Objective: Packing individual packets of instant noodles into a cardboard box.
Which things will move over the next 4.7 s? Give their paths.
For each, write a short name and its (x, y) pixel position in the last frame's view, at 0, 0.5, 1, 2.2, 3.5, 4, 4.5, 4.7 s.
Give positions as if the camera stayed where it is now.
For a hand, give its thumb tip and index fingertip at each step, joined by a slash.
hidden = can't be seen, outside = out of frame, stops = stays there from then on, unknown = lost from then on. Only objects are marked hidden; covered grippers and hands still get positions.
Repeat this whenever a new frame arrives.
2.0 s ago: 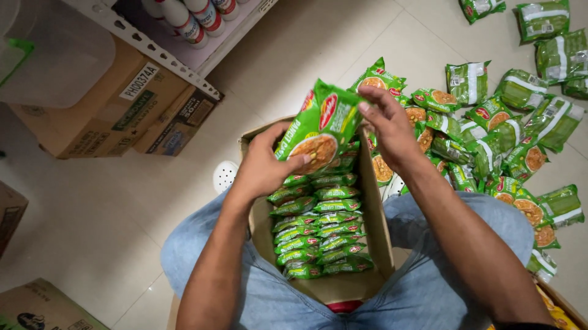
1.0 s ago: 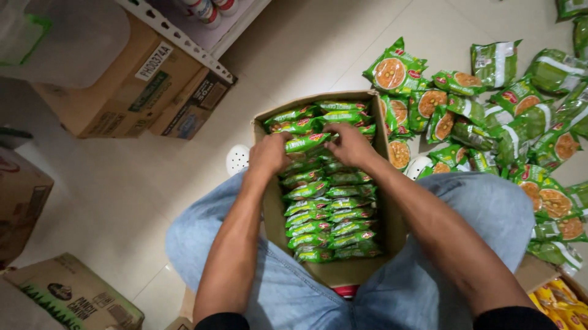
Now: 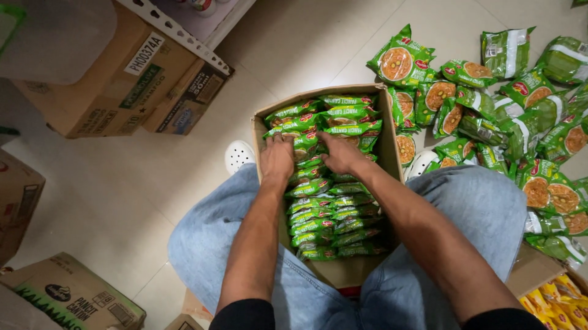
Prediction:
green instant noodle packet: (301, 140) (305, 141) (283, 149) stops
green instant noodle packet: hidden hidden hidden (515, 147) (312, 136) (315, 121) (320, 143) (307, 125)
left hand: (289, 149)/(289, 139) (288, 150)/(291, 137) (412, 115)/(409, 94) (512, 152)/(499, 152) (267, 121)/(267, 114) (252, 114)/(252, 113) (332, 159)/(324, 123) (311, 133)/(308, 117)
right hand: (321, 158)/(319, 133) (319, 156)/(320, 129) (570, 107)/(577, 90) (501, 169)/(509, 163) (350, 119)/(347, 119) (377, 103)/(371, 104) (333, 140)/(326, 132) (333, 136)/(338, 90)

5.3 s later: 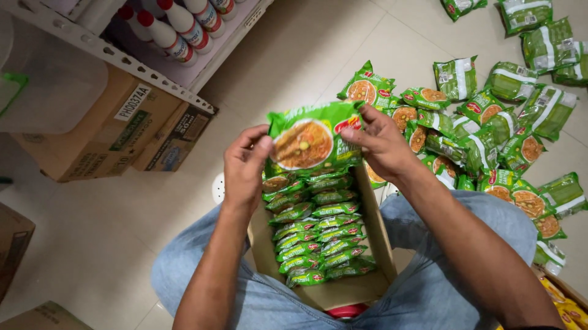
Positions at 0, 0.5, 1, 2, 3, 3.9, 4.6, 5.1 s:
green instant noodle packet: (313, 139) (306, 145) (299, 151) (305, 152) (323, 166) (330, 173) (326, 170) (326, 170)
left hand: (262, 140)/(268, 129) (256, 136)/(258, 132) (270, 140)/(273, 138) (275, 141)/(277, 144) (290, 162)/(290, 172) (308, 170)/(309, 175) (340, 190)/(337, 183) (408, 153)/(406, 144)
right hand: (346, 133)/(341, 110) (340, 140)/(337, 119) (347, 127)/(343, 116) (353, 116)/(353, 118) (357, 162)/(360, 161) (344, 173)/(350, 172) (337, 187)/(340, 182) (490, 154)/(491, 119)

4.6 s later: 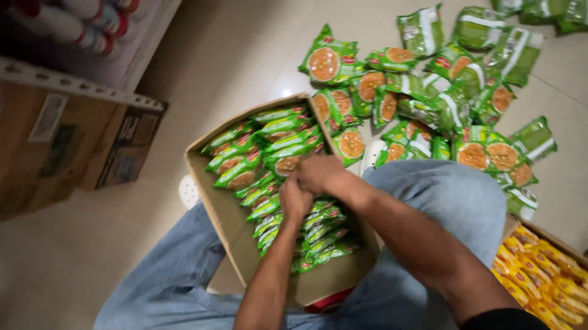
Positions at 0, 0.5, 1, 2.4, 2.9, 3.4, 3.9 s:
green instant noodle packet: (393, 152) (400, 156) (406, 160) (324, 135) (225, 206) (249, 227) (227, 192)
left hand: (307, 179)/(304, 171) (369, 134)/(365, 124) (406, 158)/(397, 146) (297, 154)/(282, 109) (221, 232)/(220, 195) (236, 254)/(231, 208) (210, 210)/(192, 183)
right hand: (301, 179)/(305, 172) (449, 137)/(448, 92) (423, 175)/(417, 177) (357, 140)/(355, 109) (247, 185)/(239, 155) (250, 194)/(249, 184) (262, 137)/(259, 133)

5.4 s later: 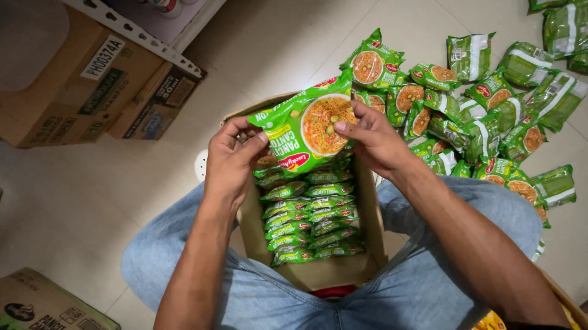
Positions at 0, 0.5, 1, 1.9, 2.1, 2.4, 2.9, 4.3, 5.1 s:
green instant noodle packet: (308, 126) (303, 121) (297, 141) (294, 139) (294, 146) (297, 146) (293, 142) (275, 122) (304, 139)
left hand: (263, 134)/(260, 122) (263, 133)/(254, 114) (287, 150)/(284, 131) (284, 150)/(279, 132) (287, 153)/(281, 135) (287, 154)/(282, 135) (280, 150)/(278, 131) (257, 136)/(253, 119) (251, 131)/(252, 127)
right hand: (337, 126)/(328, 106) (346, 114)/(338, 100) (342, 116)/(340, 113) (340, 120)/(341, 111) (328, 140)/(327, 127) (338, 130)/(337, 124) (341, 124)/(340, 113) (338, 127)/(335, 132) (335, 129)/(325, 122)

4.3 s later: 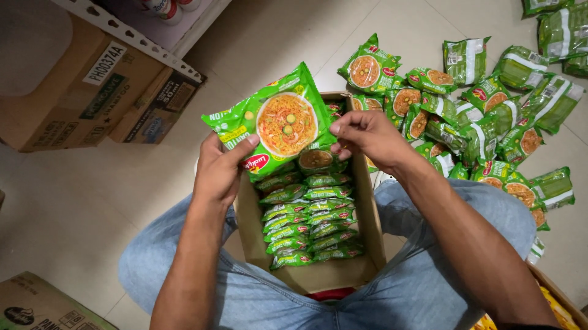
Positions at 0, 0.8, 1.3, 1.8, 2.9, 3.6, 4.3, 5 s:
green instant noodle packet: (274, 124) (302, 140) (291, 142) (296, 163) (308, 160) (288, 160) (283, 169) (287, 168)
left hand: (255, 138)/(252, 121) (249, 133)/(250, 128) (231, 128)/(229, 127) (248, 130)/(244, 128) (299, 181)/(293, 149) (277, 176)/(269, 148) (270, 175)/(274, 161) (277, 175)/(272, 161)
right hand: (336, 128)/(333, 134) (333, 130)/(323, 123) (340, 114)/(326, 120) (324, 155)/(310, 143) (345, 124)/(331, 112) (325, 139)/(326, 136) (303, 178)/(295, 159) (311, 180)/(296, 158)

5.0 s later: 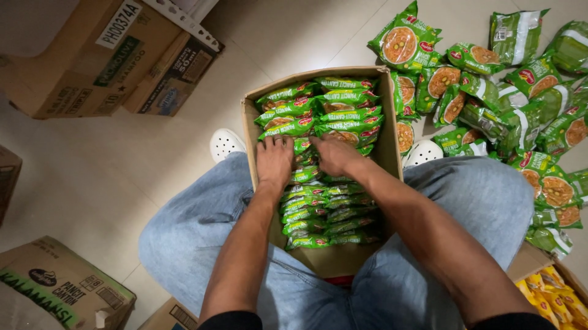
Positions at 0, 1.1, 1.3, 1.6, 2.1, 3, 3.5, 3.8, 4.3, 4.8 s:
green instant noodle packet: (404, 137) (407, 143) (409, 145) (408, 137) (478, 76) (340, 126) (335, 126) (335, 133) stops
left hand: (290, 153)/(285, 138) (408, 126)/(408, 107) (406, 150)/(405, 118) (407, 151)/(395, 133) (458, 134)/(471, 95) (288, 133)/(284, 120) (272, 123)/(271, 119) (277, 128)/(279, 122) (269, 124)/(266, 120) (296, 138)/(278, 117)
right hand: (326, 161)/(311, 136) (413, 143)/(407, 133) (394, 147)/(397, 126) (404, 143)/(394, 134) (488, 85)/(465, 80) (386, 112)/(378, 111) (399, 96)/(392, 99) (391, 103)/(382, 98) (401, 97)/(390, 92) (399, 102)/(389, 98)

